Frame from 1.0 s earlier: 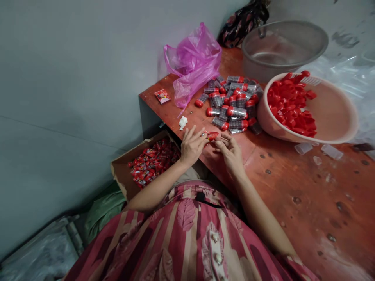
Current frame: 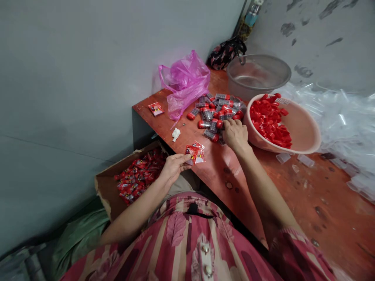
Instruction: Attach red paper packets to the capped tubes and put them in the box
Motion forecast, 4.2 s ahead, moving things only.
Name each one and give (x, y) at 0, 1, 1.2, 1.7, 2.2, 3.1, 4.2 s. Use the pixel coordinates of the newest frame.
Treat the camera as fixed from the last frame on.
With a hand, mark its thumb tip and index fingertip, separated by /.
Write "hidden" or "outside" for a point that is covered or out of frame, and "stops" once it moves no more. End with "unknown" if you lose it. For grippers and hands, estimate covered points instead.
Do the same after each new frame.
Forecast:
red printed packet: (193, 154) (200, 145) (201, 145) (207, 146) (207, 146) (199, 149) hidden
left hand: (192, 155)/(191, 158) (205, 144)/(202, 148) (207, 146)/(205, 149) (210, 151)/(209, 152) (211, 153)/(210, 158) (203, 156)/(204, 162) (199, 156)/(201, 151)
right hand: (224, 129)/(222, 124) (206, 164)/(206, 163) (207, 163)/(207, 163) (208, 162)/(207, 164) (208, 163)/(207, 166) (208, 165)/(207, 160) (209, 155)/(210, 153)

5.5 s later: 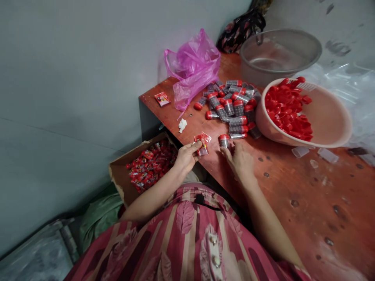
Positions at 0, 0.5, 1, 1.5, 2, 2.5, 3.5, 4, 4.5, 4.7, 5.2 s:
red printed packet: (202, 145) (200, 142) (207, 141) (211, 142) (209, 141) (207, 142) hidden hidden hidden hidden hidden
red-capped tube: (224, 143) (211, 156) (213, 154) (214, 154) (213, 152) (211, 153) hidden hidden hidden hidden hidden
red printed packet: hidden hidden hidden hidden hidden hidden (204, 140) (213, 141) (209, 146) (207, 147) (201, 144)
red-capped tube: hidden hidden hidden hidden hidden hidden (239, 121) (239, 121) (237, 118) (230, 121) (223, 131)
left hand: (202, 140)/(199, 145) (198, 137)/(198, 139) (209, 141)/(209, 145) (216, 149)/(215, 151) (216, 150)/(217, 152) (214, 151)/(214, 156) (203, 142)/(205, 138) (211, 148)/(210, 141) unknown
right hand: (225, 147)/(232, 144) (212, 164)/(212, 163) (211, 161)/(212, 161) (213, 161)/(213, 164) (211, 161)/(211, 162) (213, 161)/(213, 155) (211, 152)/(212, 157) (216, 143)/(220, 137) (236, 123)/(246, 130) (236, 124)/(244, 124) (216, 165)/(218, 160)

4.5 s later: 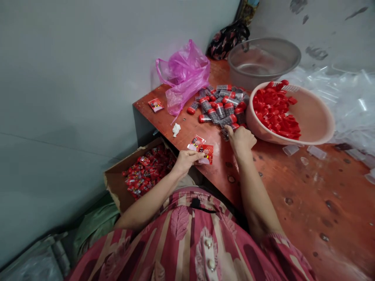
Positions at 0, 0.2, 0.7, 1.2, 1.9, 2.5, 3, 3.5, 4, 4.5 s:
red printed packet: (202, 149) (200, 150) (194, 147) (200, 143) (206, 143) (205, 142) (205, 142) (208, 150) (211, 158) (203, 141)
red-capped tube: hidden hidden (207, 163) (207, 157) (209, 154) (208, 155) (208, 155) (205, 158) (208, 168) (204, 153)
red-capped tube: (228, 121) (222, 124) (216, 134) stops
right hand: (227, 125)/(237, 132) (227, 127)/(235, 126) (209, 168)/(211, 162) (208, 164)/(212, 161) (210, 162)/(213, 160) (210, 162)/(213, 161) (209, 161)/(212, 160) (208, 163)/(209, 163) (213, 144)/(218, 151) (206, 163)/(207, 162)

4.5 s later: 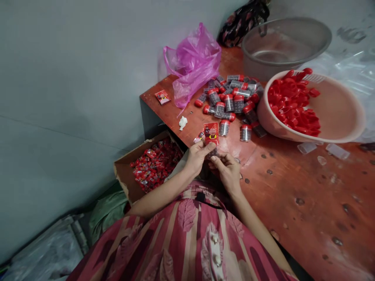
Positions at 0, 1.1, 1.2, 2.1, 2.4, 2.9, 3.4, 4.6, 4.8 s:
red printed packet: (211, 134) (209, 138) (209, 139) (215, 141) (207, 141) (201, 149) hidden hidden hidden
red-capped tube: (212, 148) (212, 150) (212, 151) (216, 152) (210, 152) (206, 156) hidden hidden hidden
red printed packet: hidden hidden hidden hidden hidden (204, 138) (204, 138) (214, 147) (211, 144)
left hand: (215, 143)/(214, 146) (215, 147)/(215, 150) (213, 145)/(215, 149) (215, 150)/(214, 157) (213, 146)/(212, 150) (203, 156)/(206, 157) (204, 146)/(204, 138) (215, 149)/(216, 153) (213, 145)/(212, 150)
right hand: (213, 158)/(214, 157) (213, 159)/(215, 160) (213, 159)/(215, 160) (217, 156)/(218, 159) (212, 159)/(215, 160) (207, 161)/(214, 154) (218, 152)/(219, 153) (220, 142)/(222, 138) (242, 130)/(248, 133)

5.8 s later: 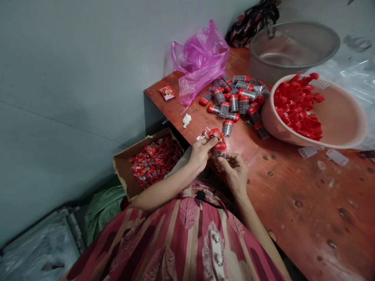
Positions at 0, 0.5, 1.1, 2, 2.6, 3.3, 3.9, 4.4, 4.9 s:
red printed packet: (215, 138) (221, 139) (218, 139) (213, 134) (216, 139) (176, 139) hidden hidden hidden
red-capped tube: (220, 152) (221, 153) (218, 151) (215, 147) (217, 151) (179, 143) hidden hidden hidden
red printed packet: hidden hidden hidden hidden hidden (207, 137) (208, 135) (216, 144) (208, 149)
left hand: (219, 139)/(217, 141) (224, 147)/(221, 151) (222, 148)/(216, 156) (220, 141)/(219, 143) (219, 148)/(218, 151) (180, 146)/(192, 145) (206, 137)/(209, 136) (216, 145)/(215, 143) (214, 147)/(210, 150)
right hand: (220, 158)/(224, 157) (222, 157)/(224, 157) (222, 155)/(224, 152) (215, 158)/(218, 156) (216, 161)/(222, 159) (220, 155)/(225, 152) (218, 147)/(219, 150) (219, 142)/(222, 135) (225, 128)/(230, 132)

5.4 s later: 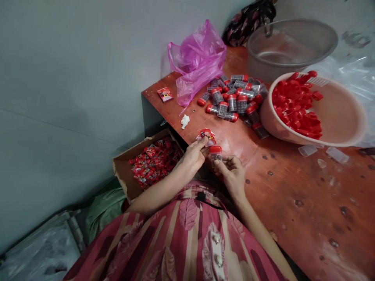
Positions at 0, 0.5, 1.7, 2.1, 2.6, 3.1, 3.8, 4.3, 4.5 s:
red printed packet: (207, 139) (219, 140) (226, 155) (211, 135) (215, 135) (216, 138) (218, 141) (194, 149) (195, 142)
red-capped tube: (216, 155) (219, 153) (221, 165) (212, 148) (215, 149) (216, 152) (218, 152) (200, 152) (200, 146)
left hand: (209, 137)/(207, 139) (222, 145)/(218, 148) (230, 163)/(215, 168) (215, 142)/(216, 147) (218, 144)/(219, 148) (221, 147)/(222, 150) (220, 150)/(219, 152) (208, 160)/(209, 163) (202, 147)/(206, 154)
right hand: (217, 162)/(221, 160) (219, 159)/(223, 157) (230, 148)/(233, 142) (224, 152)/(226, 146) (216, 159)/(219, 158) (217, 161)/(219, 162) (219, 158)/(221, 159) (208, 154)/(211, 158) (204, 149)/(207, 154)

